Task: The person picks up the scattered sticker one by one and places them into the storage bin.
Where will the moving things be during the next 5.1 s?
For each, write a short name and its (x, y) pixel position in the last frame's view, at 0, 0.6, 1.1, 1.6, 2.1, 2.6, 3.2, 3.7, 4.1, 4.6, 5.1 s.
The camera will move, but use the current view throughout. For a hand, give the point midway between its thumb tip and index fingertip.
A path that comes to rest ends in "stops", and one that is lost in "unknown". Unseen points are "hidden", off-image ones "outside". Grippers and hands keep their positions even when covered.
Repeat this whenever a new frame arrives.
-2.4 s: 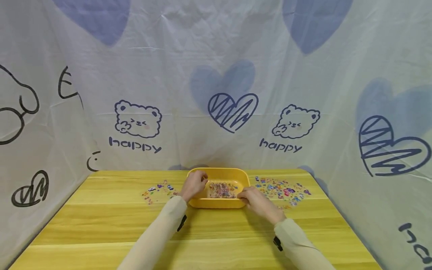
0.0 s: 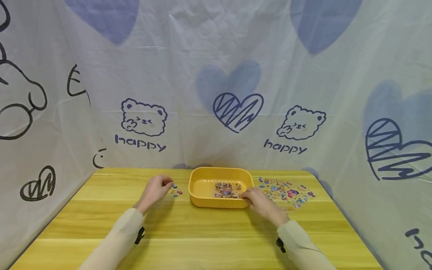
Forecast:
clear sticker sheet with sparse blue and purple figures: (169, 190) (169, 190) (169, 190) (169, 190) (166, 188) (166, 187) (166, 190) (167, 183) (168, 172) (174, 159) (184, 155)
left hand: (174, 180) (159, 185) (151, 191) (152, 190) (153, 190) (154, 189) (152, 184) (152, 179) (154, 168) (159, 158) (168, 154)

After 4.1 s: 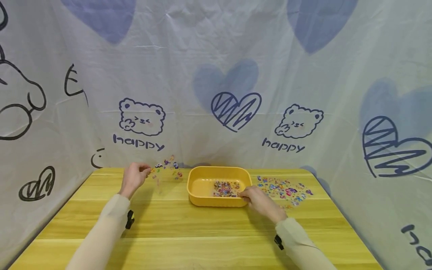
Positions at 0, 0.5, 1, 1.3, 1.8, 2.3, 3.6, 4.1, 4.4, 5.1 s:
clear sticker sheet with sparse blue and purple figures: (166, 171) (172, 158) (182, 154) (189, 157) (209, 172) (218, 181) (216, 188) stops
left hand: (153, 167) (158, 157) (167, 153) (174, 154) (195, 164) (204, 168) (195, 176) (196, 180) (200, 185) (200, 195)
right hand: (239, 194) (239, 194) (239, 194) (239, 194) (239, 194) (239, 194) (238, 193) (238, 193) (241, 192) (255, 191)

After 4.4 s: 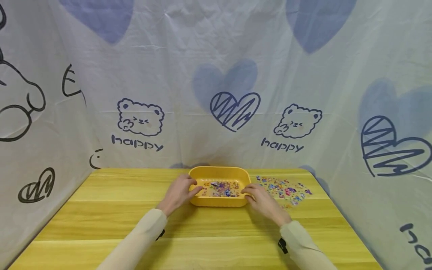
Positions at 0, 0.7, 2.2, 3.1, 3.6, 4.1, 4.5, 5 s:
left hand: (199, 185) (199, 195) stops
right hand: (240, 192) (254, 191) (299, 193) (301, 195) (301, 196) (304, 192) (306, 184) (300, 177)

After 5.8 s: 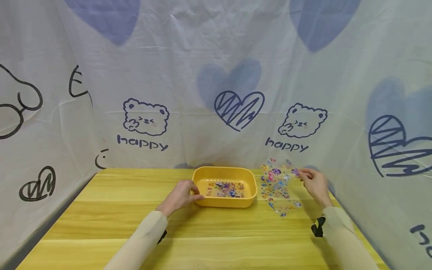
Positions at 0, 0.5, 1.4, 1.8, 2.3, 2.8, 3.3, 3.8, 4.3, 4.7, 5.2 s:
clear sticker sheet with pink and blue figures: (278, 173) (271, 170) (246, 172) (233, 177) (222, 183) (216, 186) (218, 187) stops
right hand: (294, 169) (286, 165) (260, 163) (246, 166) (228, 171) (223, 173) (225, 174) (229, 176) (245, 174) (262, 182) (289, 196)

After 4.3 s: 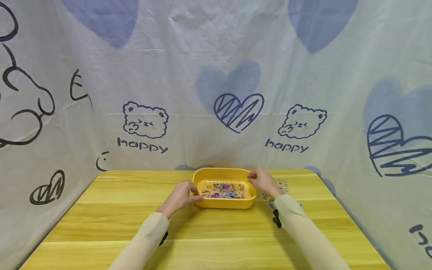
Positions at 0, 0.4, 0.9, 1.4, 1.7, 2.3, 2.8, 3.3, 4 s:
clear sticker sheet with sparse small blue stickers: (284, 206) (284, 206) (284, 206) (284, 206) (284, 202) (286, 202) (289, 198) (280, 177) (272, 165)
right hand: (245, 176) (262, 183) (289, 198) (292, 199) (291, 201) (297, 200) (297, 187) (288, 167) (282, 156)

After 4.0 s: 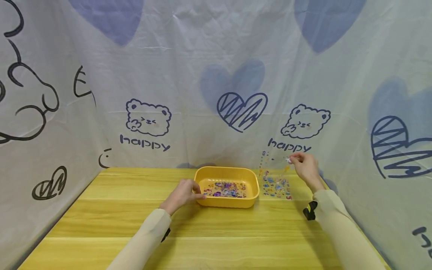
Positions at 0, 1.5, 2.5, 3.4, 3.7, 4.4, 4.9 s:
clear sticker sheet with sparse small blue stickers: (274, 167) (227, 171) (216, 183) (217, 187) (219, 188) stops
right hand: (285, 156) (238, 158) (227, 169) (229, 176) (229, 176) (246, 172) (262, 176)

